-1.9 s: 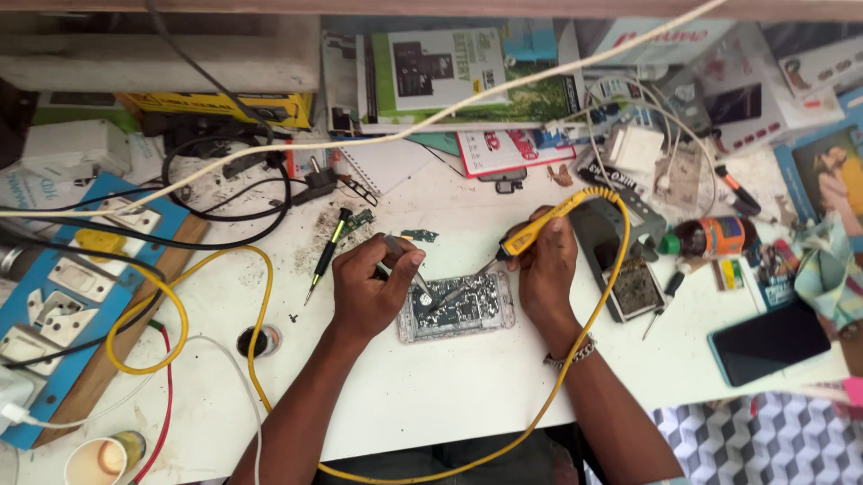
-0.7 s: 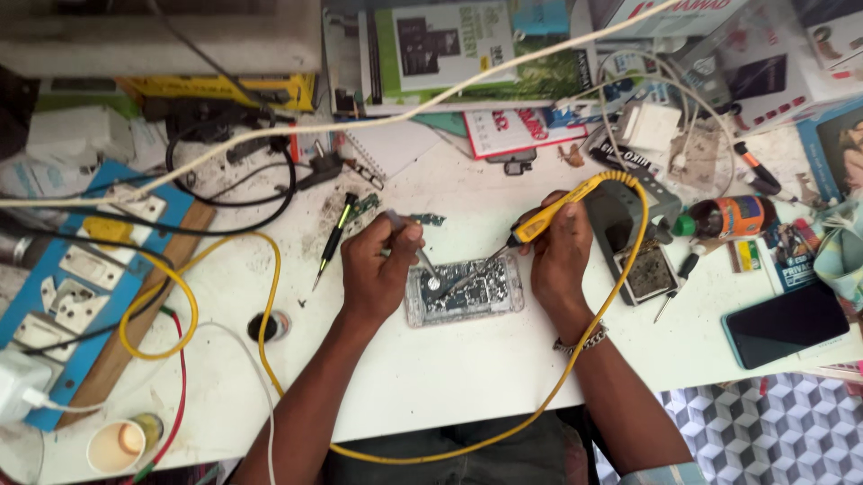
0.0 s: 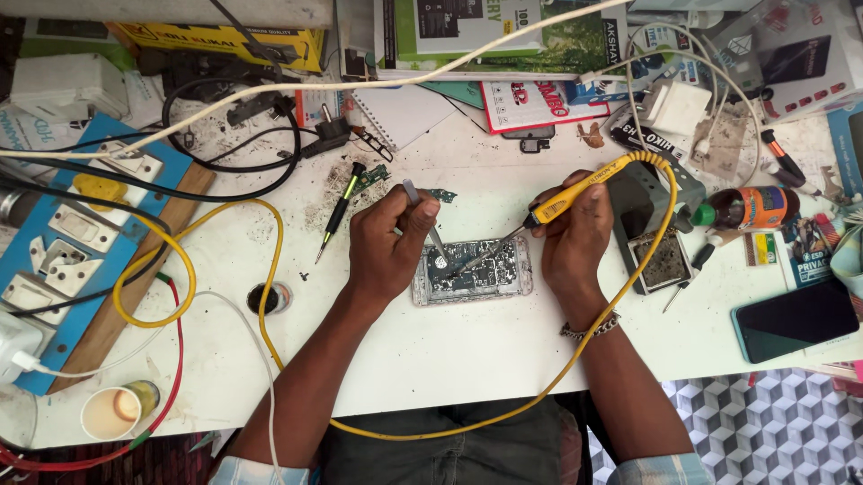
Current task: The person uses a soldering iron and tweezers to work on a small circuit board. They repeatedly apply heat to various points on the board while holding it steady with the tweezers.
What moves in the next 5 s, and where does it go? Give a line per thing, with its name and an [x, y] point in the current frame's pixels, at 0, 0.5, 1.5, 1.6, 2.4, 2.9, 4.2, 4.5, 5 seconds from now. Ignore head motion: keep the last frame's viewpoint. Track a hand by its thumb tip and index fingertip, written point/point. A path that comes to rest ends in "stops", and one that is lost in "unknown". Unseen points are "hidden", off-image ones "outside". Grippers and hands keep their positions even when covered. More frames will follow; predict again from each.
right hand: [603, 186]/[568, 184] [590, 189]/[559, 188] [589, 189]/[554, 189] [590, 188]/[556, 189] [591, 192]/[555, 188] [591, 189]/[554, 185] [585, 188]/[550, 183] stops

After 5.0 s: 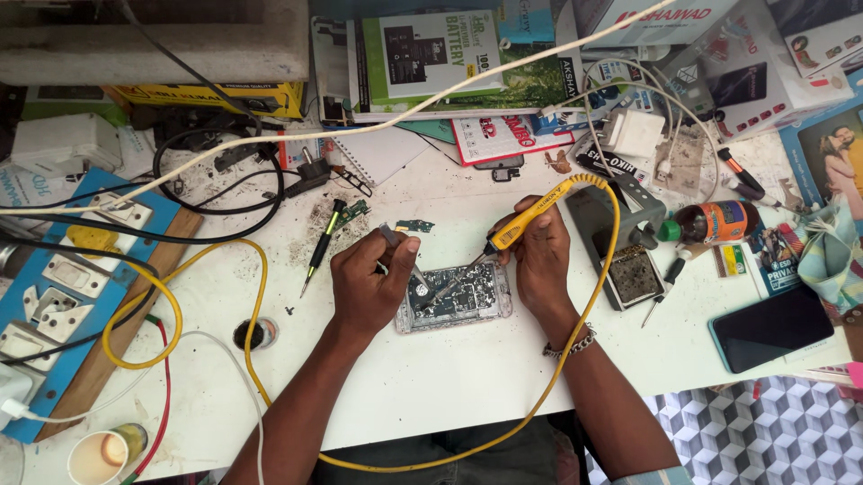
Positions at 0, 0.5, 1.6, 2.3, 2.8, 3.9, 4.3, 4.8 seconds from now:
left hand: [416, 241]/[409, 248] [416, 242]/[409, 249] [414, 241]/[407, 249] [419, 252]/[397, 277] [425, 257]/[410, 269] [424, 255]/[407, 272] [422, 252]/[407, 267] [421, 253]/[408, 265]

